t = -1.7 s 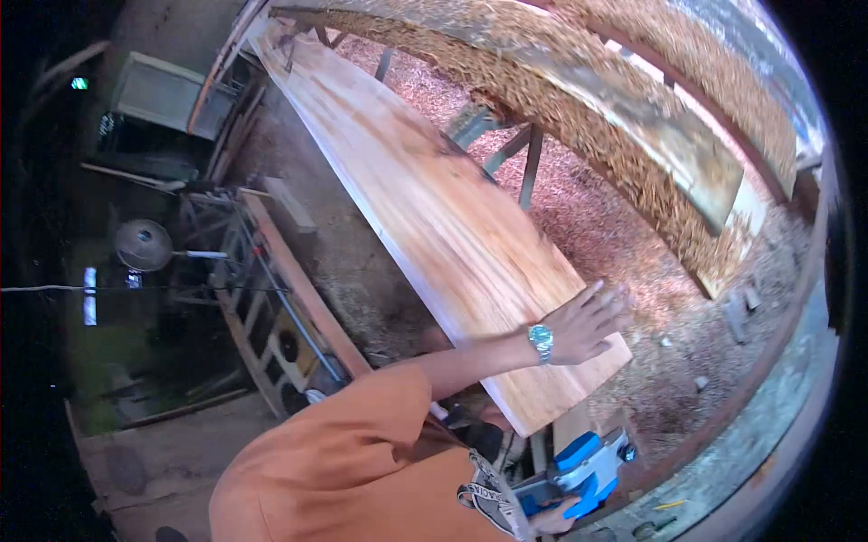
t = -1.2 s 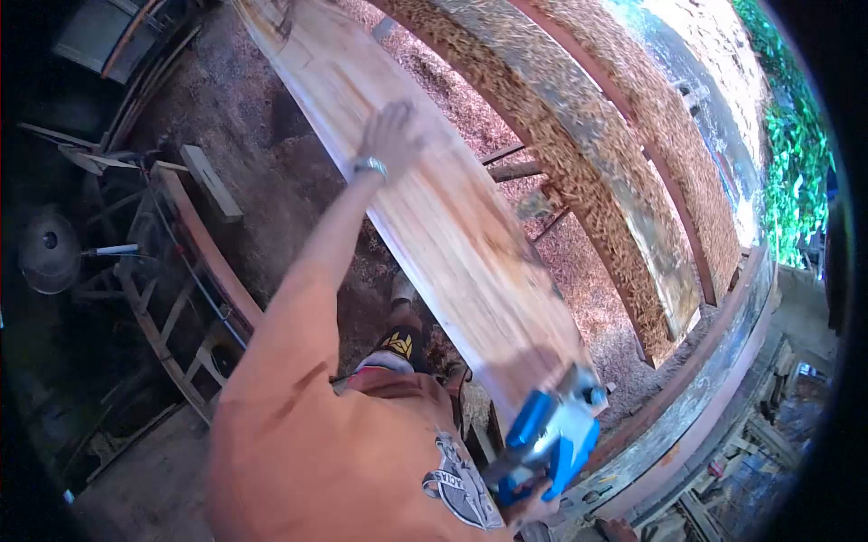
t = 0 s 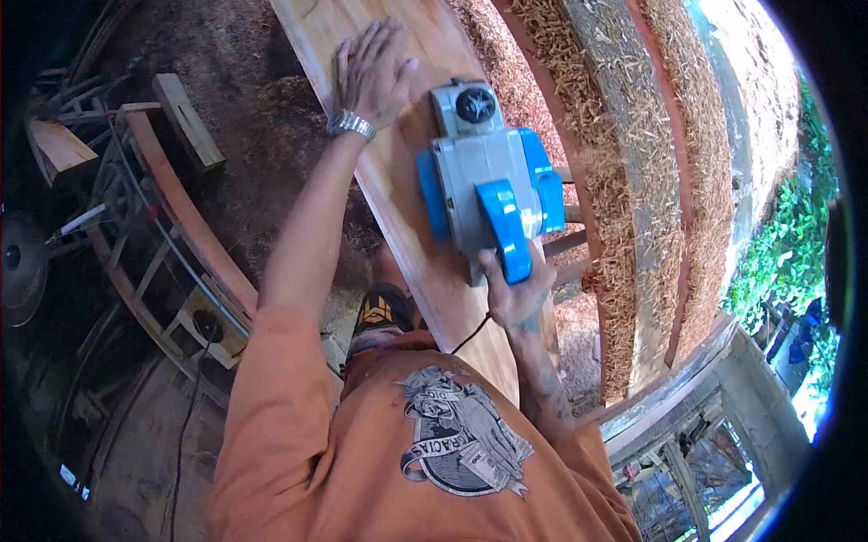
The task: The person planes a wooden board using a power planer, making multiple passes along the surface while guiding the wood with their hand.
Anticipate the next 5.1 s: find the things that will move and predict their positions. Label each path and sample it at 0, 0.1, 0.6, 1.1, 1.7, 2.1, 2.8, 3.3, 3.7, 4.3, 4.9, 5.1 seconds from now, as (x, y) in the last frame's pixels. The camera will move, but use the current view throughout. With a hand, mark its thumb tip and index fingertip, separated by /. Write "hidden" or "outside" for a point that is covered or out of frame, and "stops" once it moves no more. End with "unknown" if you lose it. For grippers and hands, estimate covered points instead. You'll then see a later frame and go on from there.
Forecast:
blue and grey power planer: (488, 183) (476, 149) (410, 19) (538, 344) (525, 216) (475, 77) (513, 384) (524, 432) (524, 392) (509, 316) (501, 183) (526, 293)
black power cord: (471, 335) (462, 315) (439, 223) (509, 411) (503, 353) (483, 274) hidden hidden hidden hidden hidden hidden
left hand: (411, 61)/(400, 22) (393, 52)/(383, 17) (331, 45)/(311, 18) (402, 52)/(370, 19) (404, 50)/(373, 16) (380, 37)/(359, 10) (456, 129)/(439, 79) unknown
right hand: (482, 251)/(501, 255) (471, 215)/(493, 225) (404, 40)/(438, 52) (533, 394)/(539, 395) (524, 281)/(536, 284) (472, 115)/(497, 125) (503, 427)/(510, 421) (518, 462)/(521, 461) (514, 432)/(520, 426) (495, 371)/(504, 368) (452, 236)/(471, 222) (490, 329)/(506, 317)

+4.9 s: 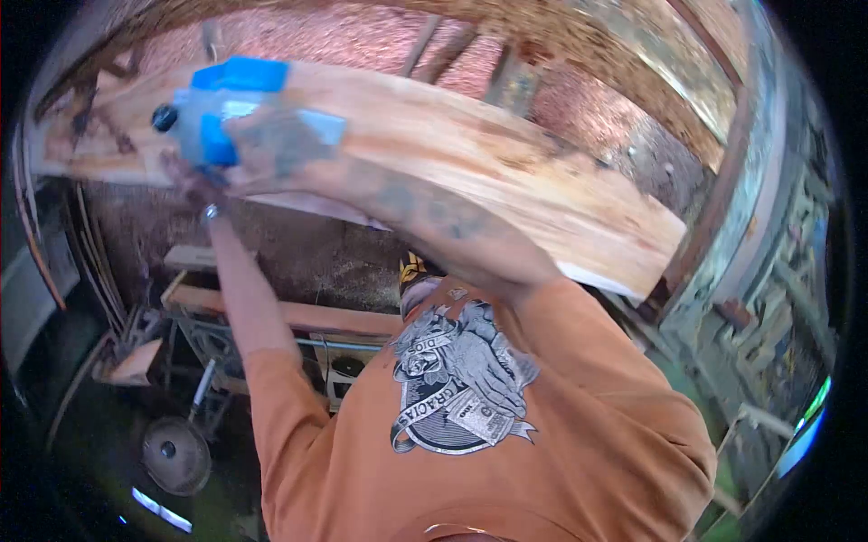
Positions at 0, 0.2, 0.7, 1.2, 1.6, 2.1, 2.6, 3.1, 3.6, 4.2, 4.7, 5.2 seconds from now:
blue and grey power planer: (233, 119) (358, 143) (670, 272) (659, 246) (602, 214) (440, 147) (503, 170) (671, 241) (601, 184) (568, 188) (668, 310) (667, 313)
black power cord: hidden hidden hidden hidden hidden hidden (676, 266) hidden hidden (691, 255) hidden hidden
left hand: (174, 163)/(161, 156) (211, 146)/(184, 142) (369, 128)/(314, 122) (361, 126)/(318, 112) (374, 127)/(326, 113) (327, 161)/(287, 148) (339, 171)/(305, 171) (347, 171)/(314, 167) (348, 169)/(315, 167) (343, 170)/(319, 164) (550, 194)/(513, 181) (567, 206)/(536, 177)
right hand: (251, 182)/(257, 157) (369, 204)/(380, 177) (685, 308)/(682, 300) (685, 282)/(685, 277) (637, 261)/(636, 256) (483, 201)/(487, 185) (533, 221)/(533, 201) (690, 278)/(693, 275) (630, 233)/(632, 221) (580, 242)/(577, 220) (675, 340)/(678, 333) (676, 337)/(677, 332)

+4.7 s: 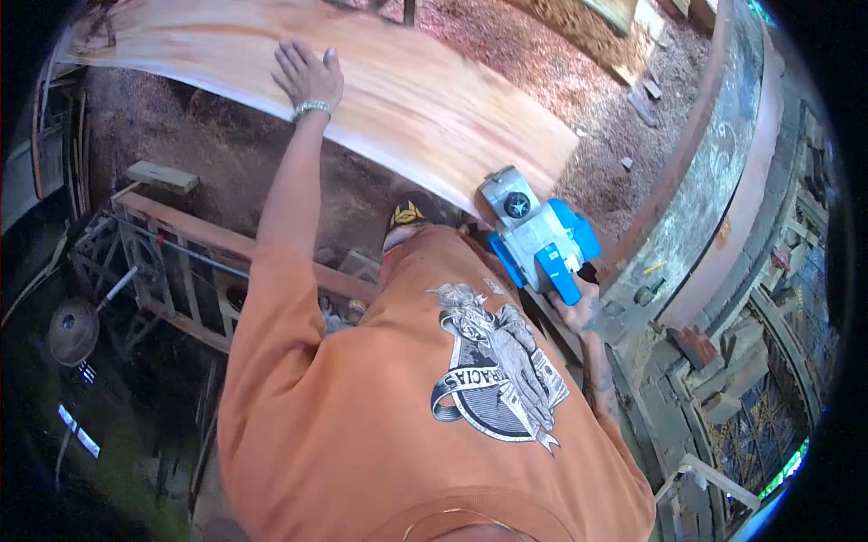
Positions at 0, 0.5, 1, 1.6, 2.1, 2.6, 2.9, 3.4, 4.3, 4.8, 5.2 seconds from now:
blue and grey power planer: (540, 240) (550, 257) (501, 219) (473, 209) (469, 209) (366, 170) (374, 180) (392, 197) (238, 109) (180, 95) (162, 86)
black power cord: hidden hidden hidden hidden hidden (519, 293) (507, 288) (543, 262) (289, 266) (210, 255) (209, 244)
left hand: (331, 51)/(291, 40) (380, 84)/(331, 46) (393, 83)/(335, 47) (431, 107)/(376, 74) (468, 76)/(444, 65) (379, 236)/(375, 230) (483, 231)/(481, 225) (565, 254)/(566, 253) (194, 307)/(195, 295) (147, 311)/(142, 303) (156, 287)/(151, 271)
right hand: (554, 292)/(561, 284) (568, 302)/(571, 295) (528, 270)/(530, 263) (501, 259)/(502, 247) (488, 256)/(487, 239) (403, 206)/(412, 188) (360, 178)/(376, 171) (355, 170)/(366, 166) (261, 135)/(275, 117) (197, 113)/(213, 100) (175, 102)/(192, 89)

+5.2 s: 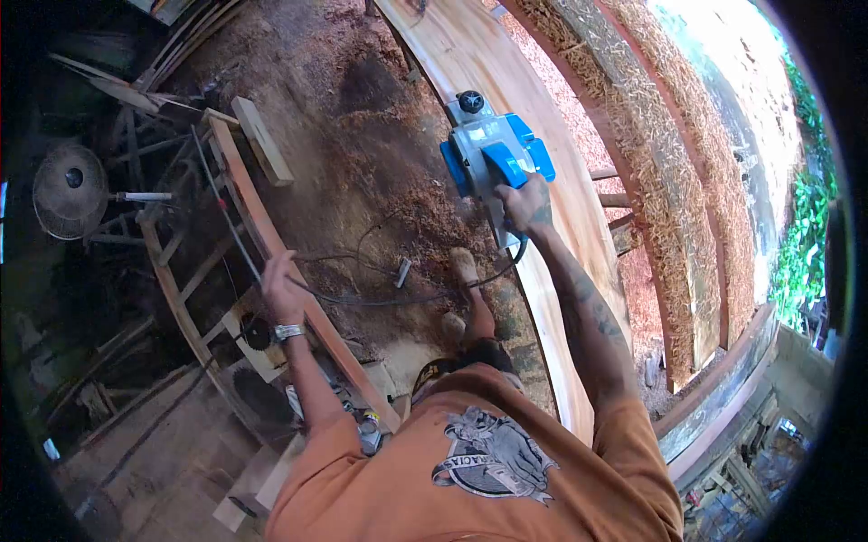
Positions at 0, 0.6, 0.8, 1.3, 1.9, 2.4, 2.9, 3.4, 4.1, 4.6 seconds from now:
blue and grey power planer: (494, 154) (474, 93) (465, 79) (431, 30) outside outside outside outside outside outside
black power cord: (387, 302) (394, 284) (383, 275) (382, 252) (405, 172) (401, 149) (389, 103) (375, 75) (349, 48) (314, 17)
left hand: (282, 275)/(289, 255) (333, 268)/(336, 265) (328, 253)/(332, 252) (342, 236)/(343, 234) (338, 173)/(340, 172) (350, 177)/(351, 178) (336, 135)/(338, 139) (309, 112)/(312, 117) (292, 91)/(293, 98) (247, 44)/(250, 49)
right hand: (498, 188)/(508, 190) (468, 124)/(478, 126) (459, 105)/(469, 108) (426, 48)/(438, 54) outside/(403, 3) outside outside outside outside outside

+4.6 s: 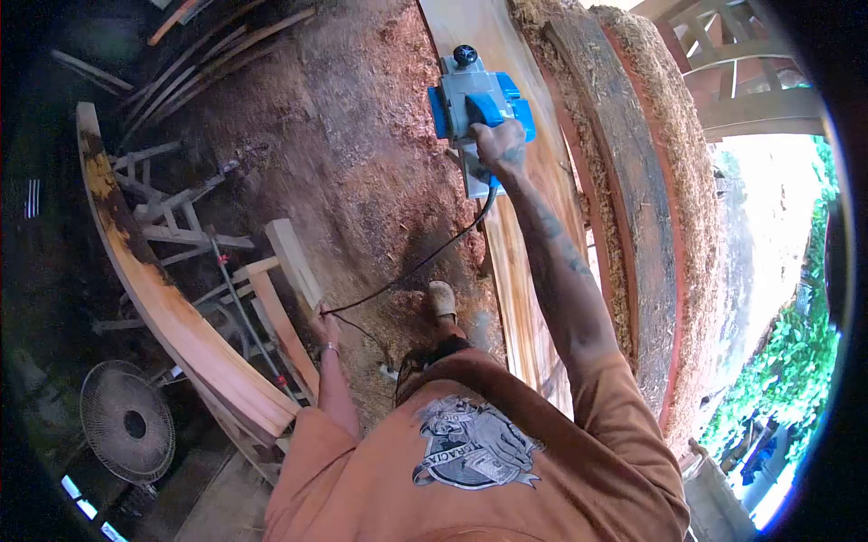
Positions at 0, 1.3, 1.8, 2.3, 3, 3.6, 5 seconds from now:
blue and grey power planer: (479, 108) outside outside (553, 334) (465, 453) (449, 503) (551, 506)
black power cord: (414, 268) (408, 161) (395, 147) hidden hidden (436, 460) (496, 488)
left hand: (323, 303)/(324, 299) (354, 218)/(355, 224) (347, 207)/(341, 216) (377, 231)/(386, 232) (525, 325)/(523, 322) (511, 391)/(514, 383) (489, 481)/(483, 478)
right hand: (476, 125)/(485, 136) outside outside (538, 370)/(542, 366) (453, 459)/(446, 456) (439, 506)/(435, 505) (543, 522)/(546, 519)

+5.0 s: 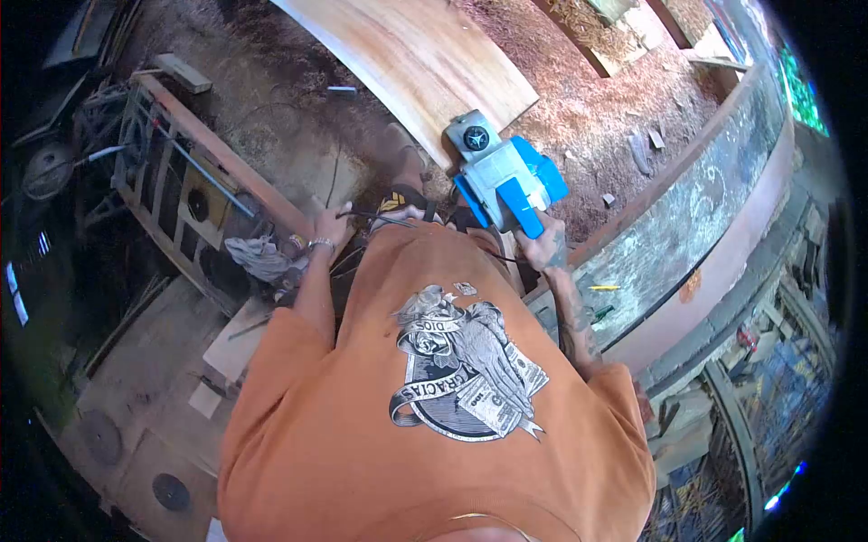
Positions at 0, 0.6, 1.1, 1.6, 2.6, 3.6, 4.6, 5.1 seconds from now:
blue and grey power planer: (503, 176) (501, 174) (505, 175) (503, 177) (537, 229) (577, 314) (512, 286) (447, 224)
black power cord: (393, 220) (401, 238) (418, 230) (416, 247) (516, 311) (472, 388) (534, 346) (518, 326)
left hand: (350, 208)/(347, 211) (369, 244)/(365, 241) (385, 228)/(377, 228) (361, 238)/(367, 242) (450, 255)/(453, 258) (376, 475)/(368, 472) (542, 314)/(494, 279) (530, 300)/(501, 279)
right hand: (519, 231)/(527, 222) (516, 226)/(521, 217) (516, 227)/(520, 219) (514, 229)/(517, 218) (549, 281)/(548, 258) (579, 340)/(582, 313) (530, 316)/(541, 285) (468, 254)/(491, 228)

